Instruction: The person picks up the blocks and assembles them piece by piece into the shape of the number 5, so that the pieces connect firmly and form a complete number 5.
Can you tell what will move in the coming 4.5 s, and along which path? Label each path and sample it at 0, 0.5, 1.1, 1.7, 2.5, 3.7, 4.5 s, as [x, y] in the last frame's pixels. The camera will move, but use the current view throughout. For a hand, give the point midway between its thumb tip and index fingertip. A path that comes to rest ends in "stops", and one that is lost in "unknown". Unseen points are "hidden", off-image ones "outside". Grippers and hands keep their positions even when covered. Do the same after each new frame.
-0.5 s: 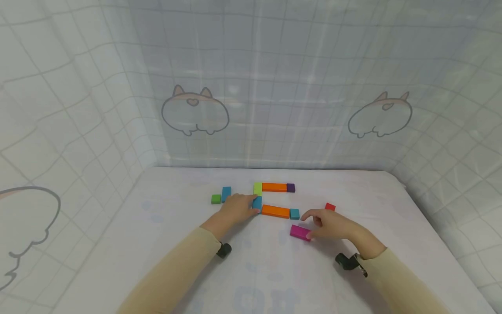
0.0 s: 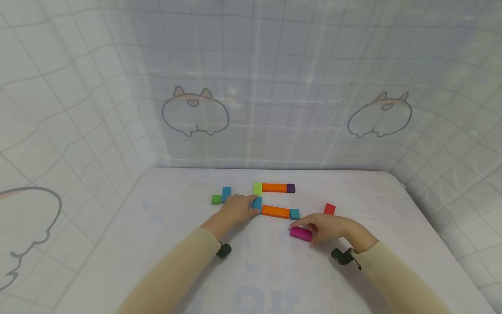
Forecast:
right hand: [294, 238] [294, 237] [291, 236] [291, 234] [291, 234] [291, 233] [299, 216]

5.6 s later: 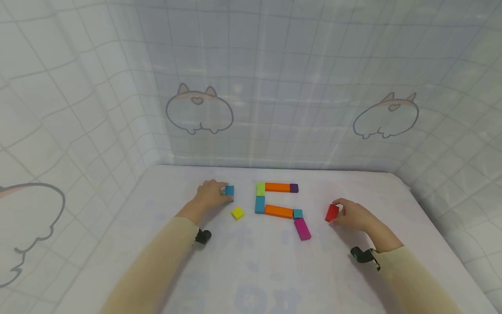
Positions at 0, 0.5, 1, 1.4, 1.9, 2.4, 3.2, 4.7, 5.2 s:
red rectangular block: [332, 213] [332, 217] [331, 227] [328, 233] [324, 244] [317, 251] [306, 253] [300, 253] [301, 252]
light blue rectangular block: [229, 192] [228, 196] [225, 205] [223, 214] [225, 224] [229, 231] [249, 237] [254, 244] [257, 245]
left hand: [223, 192] [221, 197] [218, 206] [216, 216] [218, 227] [223, 236] [242, 243] [249, 247] [251, 249]
right hand: [327, 215] [328, 222] [326, 232] [324, 238] [319, 249] [311, 257] [300, 258] [293, 257] [294, 258]

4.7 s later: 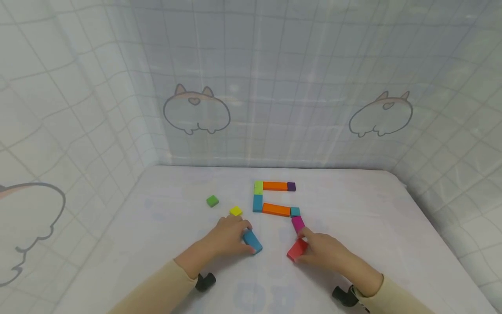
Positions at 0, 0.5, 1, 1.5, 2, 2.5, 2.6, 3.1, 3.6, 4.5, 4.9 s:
light blue rectangular block: [252, 242] [254, 243] [259, 245] [261, 245] [264, 248] [266, 249] [266, 249] [272, 252] stops
left hand: [246, 244] [249, 246] [253, 248] [253, 247] [255, 250] [256, 251] [257, 252] [261, 254] stops

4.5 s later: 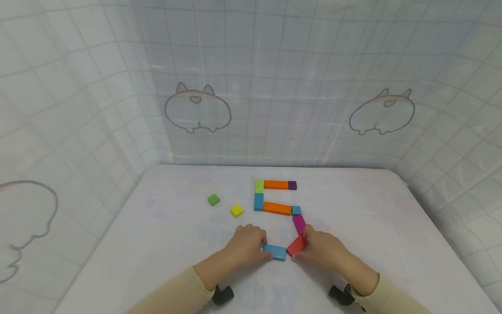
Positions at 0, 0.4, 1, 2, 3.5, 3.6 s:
left hand: [263, 256] [263, 256] [264, 255] [262, 252] [236, 221] [235, 218]
right hand: [293, 252] [293, 251] [295, 251] [284, 241] [265, 254] [265, 254]

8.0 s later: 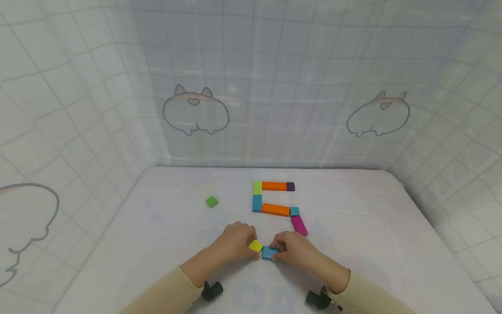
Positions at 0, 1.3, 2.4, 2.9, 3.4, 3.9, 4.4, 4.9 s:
green square block: [212, 201] [212, 201] [212, 201] [212, 201] [212, 201] [218, 208] [226, 218] [237, 230]
left hand: [250, 253] [250, 249] [206, 202] [205, 200] [205, 202] [212, 211] [221, 222] [232, 234]

